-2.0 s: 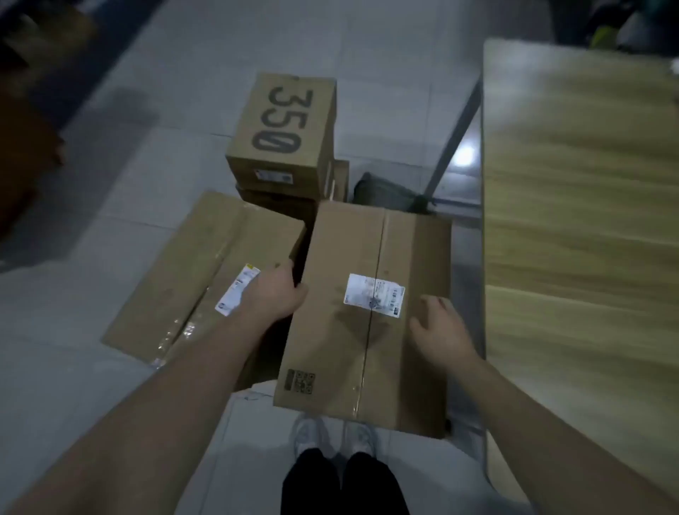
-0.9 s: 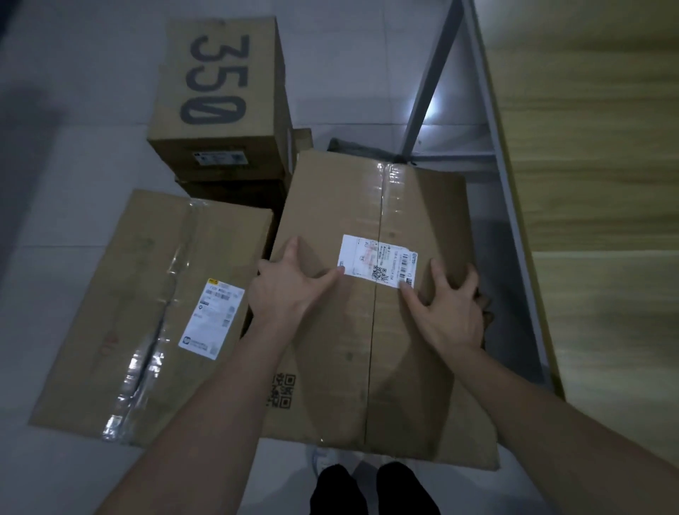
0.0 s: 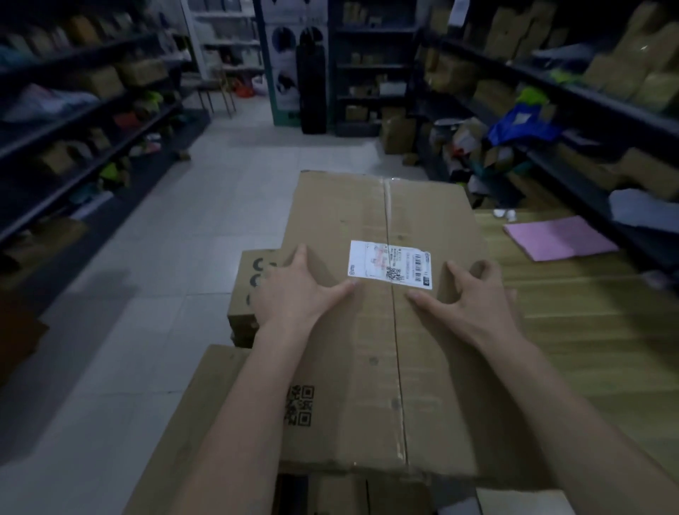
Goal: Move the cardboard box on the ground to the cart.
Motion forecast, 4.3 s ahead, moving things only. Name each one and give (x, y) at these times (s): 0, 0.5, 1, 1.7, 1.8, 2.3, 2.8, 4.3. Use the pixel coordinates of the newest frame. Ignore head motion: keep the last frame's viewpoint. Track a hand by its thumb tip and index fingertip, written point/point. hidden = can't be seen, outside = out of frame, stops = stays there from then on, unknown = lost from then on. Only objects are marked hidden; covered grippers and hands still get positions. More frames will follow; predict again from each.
taped cardboard box with white label and QR code: (395, 313) (568, 338) hidden hidden hidden hidden hidden hidden
left hand: (358, 279)/(301, 243) (516, 269)/(434, 214) outside unknown
right hand: (414, 291)/(452, 263) (603, 307)/(657, 268) unknown

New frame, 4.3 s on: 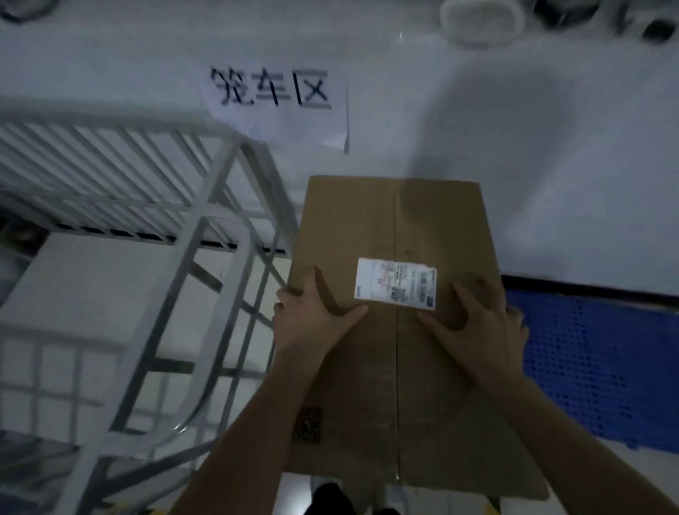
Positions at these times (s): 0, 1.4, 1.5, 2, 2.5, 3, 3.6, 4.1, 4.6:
taped cardboard box with white label and QR code: (398, 324) (337, 319) (335, 320) (340, 320) (340, 320) (340, 320) (340, 320) hidden hidden
left hand: (369, 305)/(308, 266) (318, 328)/(299, 299) (317, 327)/(299, 299) (311, 318)/(303, 303) (348, 285)/(337, 280) outside unknown
right hand: (422, 314)/(457, 284) (349, 324)/(370, 309) (348, 323)/(368, 306) (353, 313)/(357, 293) (401, 276)/(404, 218) (312, 269)/(287, 76) unknown

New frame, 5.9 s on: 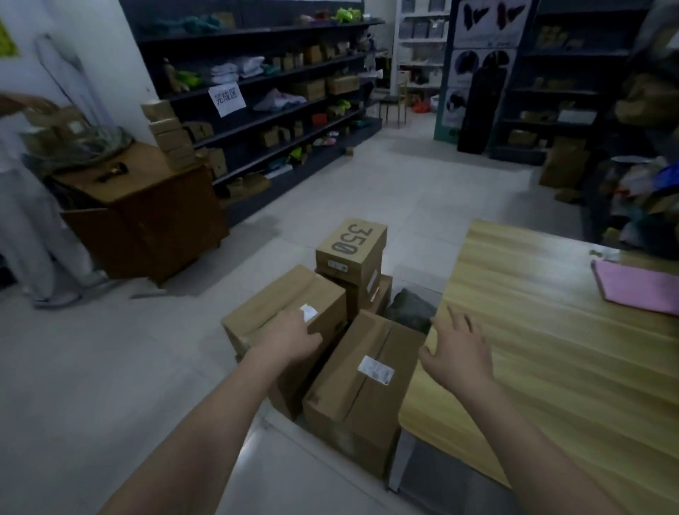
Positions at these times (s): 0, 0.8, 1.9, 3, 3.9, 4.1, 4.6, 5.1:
cardboard box with dark seam and white label: (366, 384) (366, 384) (371, 384) (354, 284) outside outside hidden hidden
left hand: (317, 334)/(303, 323) (327, 287)/(322, 271) (358, 362)/(347, 343) (325, 250)/(308, 216) (544, 513)/(574, 377) outside unknown
right hand: (423, 345)/(432, 316) (369, 311)/(388, 302) (385, 374)/(409, 374) (368, 260)/(426, 259) unknown

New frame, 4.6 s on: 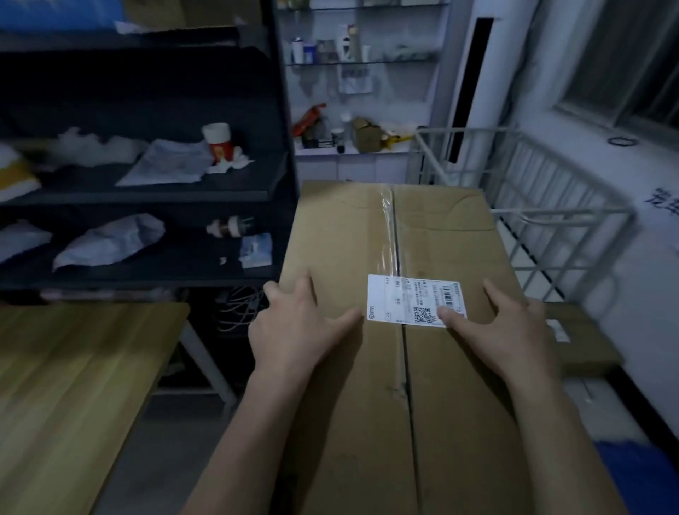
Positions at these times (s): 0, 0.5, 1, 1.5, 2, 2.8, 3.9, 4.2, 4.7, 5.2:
cardboard box with dark seam and white label: (403, 338) (420, 258) (527, 246) (632, 238) (658, 241) (599, 284) (567, 313) stops
left hand: (360, 307)/(307, 274) (395, 233)/(362, 220) (509, 208)/(484, 186) (620, 204)/(589, 185) (653, 212)/(629, 195) (598, 271)/(592, 254) (559, 302)/(559, 286) (558, 302)/(560, 287) (554, 301)/(559, 295) (578, 260)/(575, 252)
right hand: (439, 306)/(490, 279) (447, 239)/(490, 234) (564, 228)/(618, 242) (675, 224)/outside outside (619, 288)/(646, 310) (572, 327)/(598, 333) (573, 327)/(602, 334) (571, 325)/(593, 330) (596, 280)/(623, 285)

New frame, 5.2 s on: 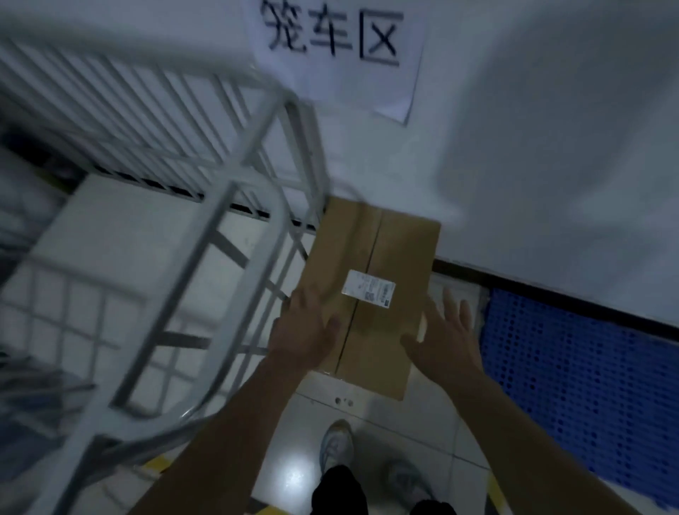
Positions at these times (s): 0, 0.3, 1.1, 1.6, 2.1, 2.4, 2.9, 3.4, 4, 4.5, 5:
left hand: (338, 310)/(311, 282) (328, 368)/(278, 321) unknown
right hand: (402, 328)/(429, 285) (440, 315)/(456, 234) unknown

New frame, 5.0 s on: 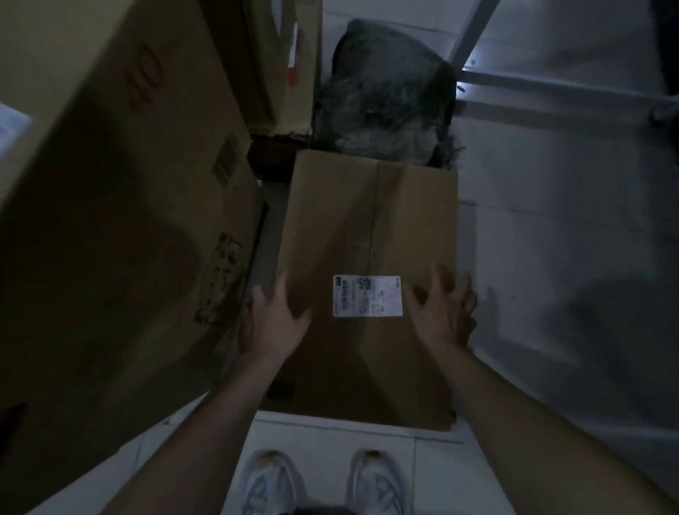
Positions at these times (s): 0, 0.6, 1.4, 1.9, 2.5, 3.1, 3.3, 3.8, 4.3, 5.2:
cardboard box with clear tape and white label: (367, 289) (373, 292) (459, 146) hidden hidden hidden hidden hidden hidden hidden
left hand: (314, 304)/(283, 268) (345, 275)/(285, 231) unknown
right hand: (405, 285)/(434, 263) (397, 274)/(449, 249) unknown

